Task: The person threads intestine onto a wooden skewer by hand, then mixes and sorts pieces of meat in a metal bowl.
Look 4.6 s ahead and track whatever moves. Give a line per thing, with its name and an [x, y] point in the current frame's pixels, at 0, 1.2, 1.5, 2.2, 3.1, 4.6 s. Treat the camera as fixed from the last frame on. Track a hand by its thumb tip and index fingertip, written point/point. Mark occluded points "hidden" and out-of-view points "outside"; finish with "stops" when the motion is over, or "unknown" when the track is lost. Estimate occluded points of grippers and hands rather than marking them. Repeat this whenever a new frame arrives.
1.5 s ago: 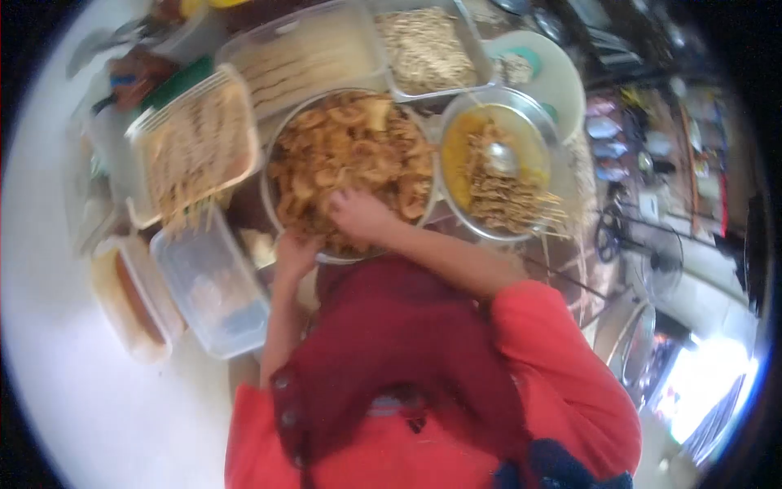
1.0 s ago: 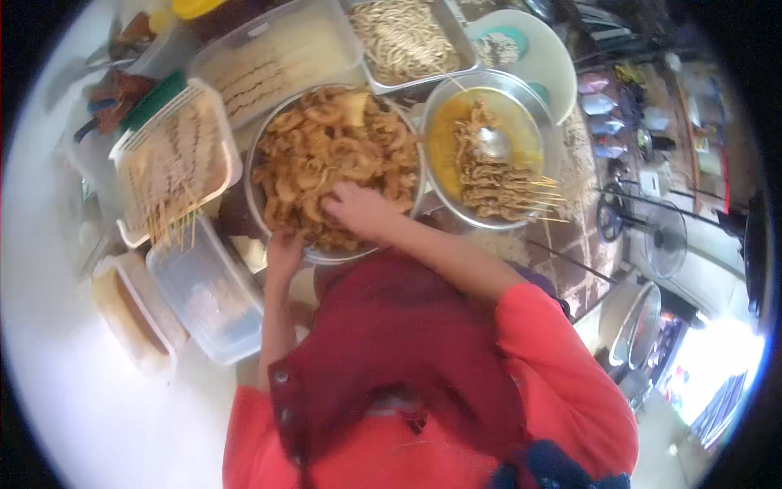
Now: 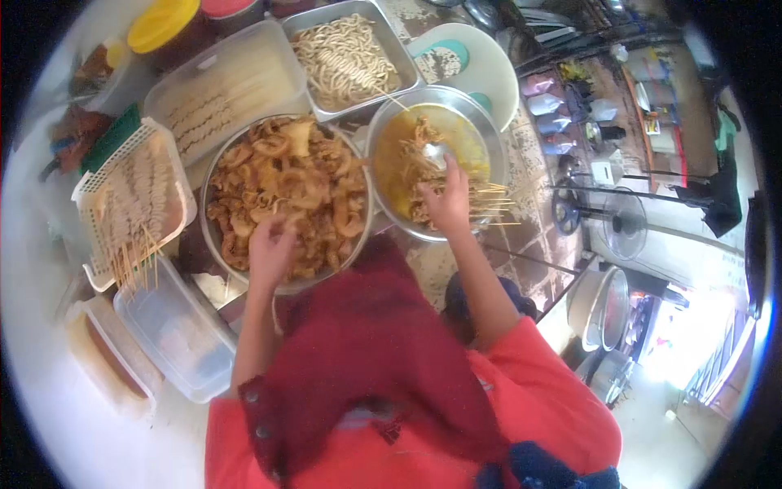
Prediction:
left hand: [294, 229]/[288, 219] [273, 263]/[264, 251] [234, 200]/[224, 186] [223, 219]/[213, 199] [273, 188]/[259, 155] [250, 253]/[242, 242]
right hand: [426, 182]/[442, 164] [267, 203]/[264, 195] [279, 217]/[272, 208] [415, 169]/[420, 152] [327, 193]/[320, 167] [364, 192]/[368, 174]

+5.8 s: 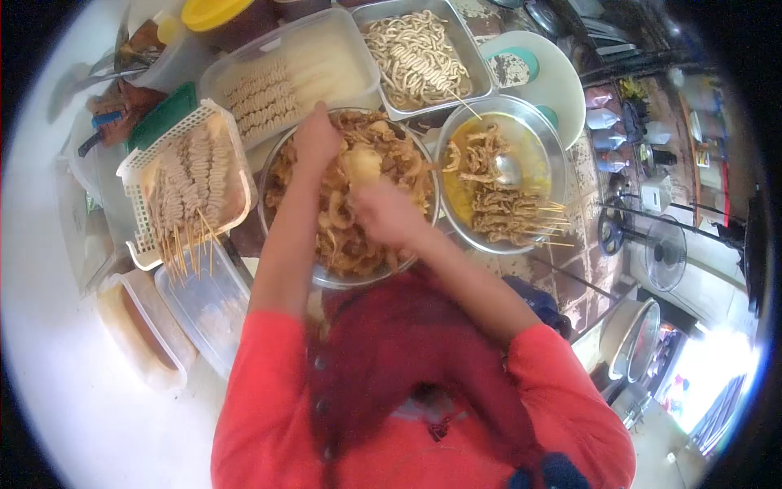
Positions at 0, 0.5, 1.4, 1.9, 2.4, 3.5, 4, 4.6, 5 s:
left hand: [333, 126]/[320, 112] [332, 136]/[309, 107] [312, 157]/[279, 139] [462, 159]/[451, 134] [343, 180]/[335, 166] [332, 142]/[322, 124] [327, 145]/[323, 127] [330, 148]/[326, 134] [397, 148]/[389, 140]
right hand: [367, 208]/[356, 196] [346, 147]/[338, 137] [432, 161]/[432, 149] [498, 213]/[498, 205] [405, 162]/[401, 150] [484, 162]/[494, 154] [403, 163]/[404, 151] [417, 218]/[417, 201] [415, 237]/[412, 225]

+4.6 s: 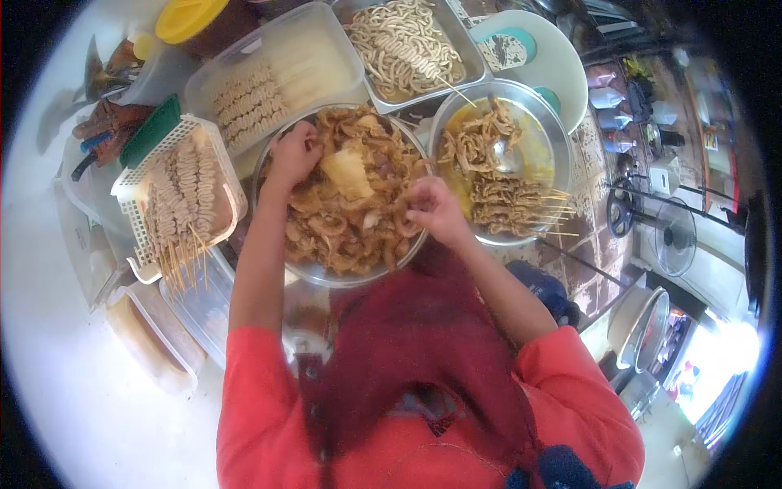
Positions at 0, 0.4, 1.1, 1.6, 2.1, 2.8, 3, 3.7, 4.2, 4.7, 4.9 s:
large metal bowl of cooked meat: [342, 194] [342, 194] [342, 194] [342, 194] [342, 194] [343, 193] [347, 199] [393, 263] [496, 246] [533, 322] [534, 324]
left hand: [318, 148]/[313, 134] [382, 147]/[374, 138] [313, 226]/[306, 205] [300, 237]/[283, 219] [275, 245]/[259, 237] [256, 212]/[260, 202] [259, 212]/[259, 211] [261, 223]/[262, 214] [492, 163]/[486, 160] [573, 260]/[566, 255] [571, 257]/[564, 250]
right hand: [410, 216]/[409, 198] [408, 236]/[404, 223] [404, 200]/[402, 192] [401, 201]/[398, 193] [477, 280]/[477, 276] [423, 226]/[431, 213] [418, 231]/[429, 212] [460, 333]/[473, 323] [488, 353]/[498, 353] [489, 382]/[492, 384] [493, 390]/[491, 392]

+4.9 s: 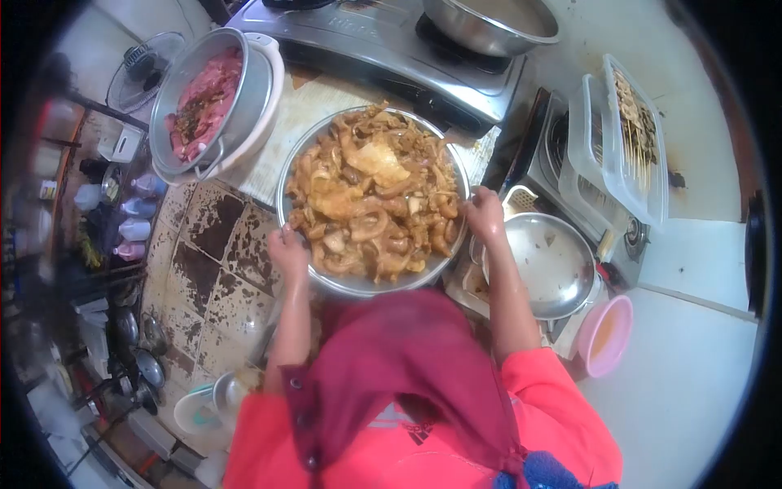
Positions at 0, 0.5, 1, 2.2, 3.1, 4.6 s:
long brown intestine piece: hidden hidden hidden [435, 239] [466, 207] [552, 280]
left hand: [286, 227]/[288, 232] [337, 253]/[332, 243] [377, 262]/[376, 256] [424, 271]/[422, 255] [368, 242]/[370, 228] [264, 420]/[247, 423]
right hand: [467, 203]/[471, 195] [453, 251]/[451, 245] [436, 258]/[434, 256] [449, 257]/[452, 244] [498, 206]/[489, 202] [521, 208]/[522, 200]

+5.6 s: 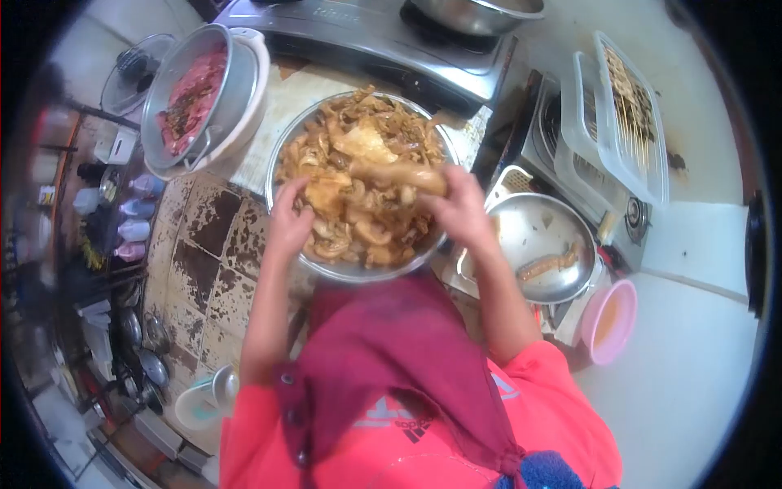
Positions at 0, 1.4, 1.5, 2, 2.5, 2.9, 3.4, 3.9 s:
long brown intestine piece: [401, 177] [531, 229] stops
long brown intestine piece: hidden hidden hidden hidden [391, 229] [433, 196] [541, 239] [532, 238]
left hand: [305, 209]/[307, 182] [321, 237]/[312, 215] [330, 236]/[320, 213] [373, 249]/[370, 232] [343, 246]/[332, 232] [343, 245]/[333, 230] unknown
right hand: [427, 199]/[432, 176] [355, 158]/[347, 154] [364, 158]/[356, 151] [431, 231]/[422, 223] [393, 229]/[392, 216] [440, 201]/[440, 189] [568, 221]/[564, 224] [405, 235]/[398, 225]

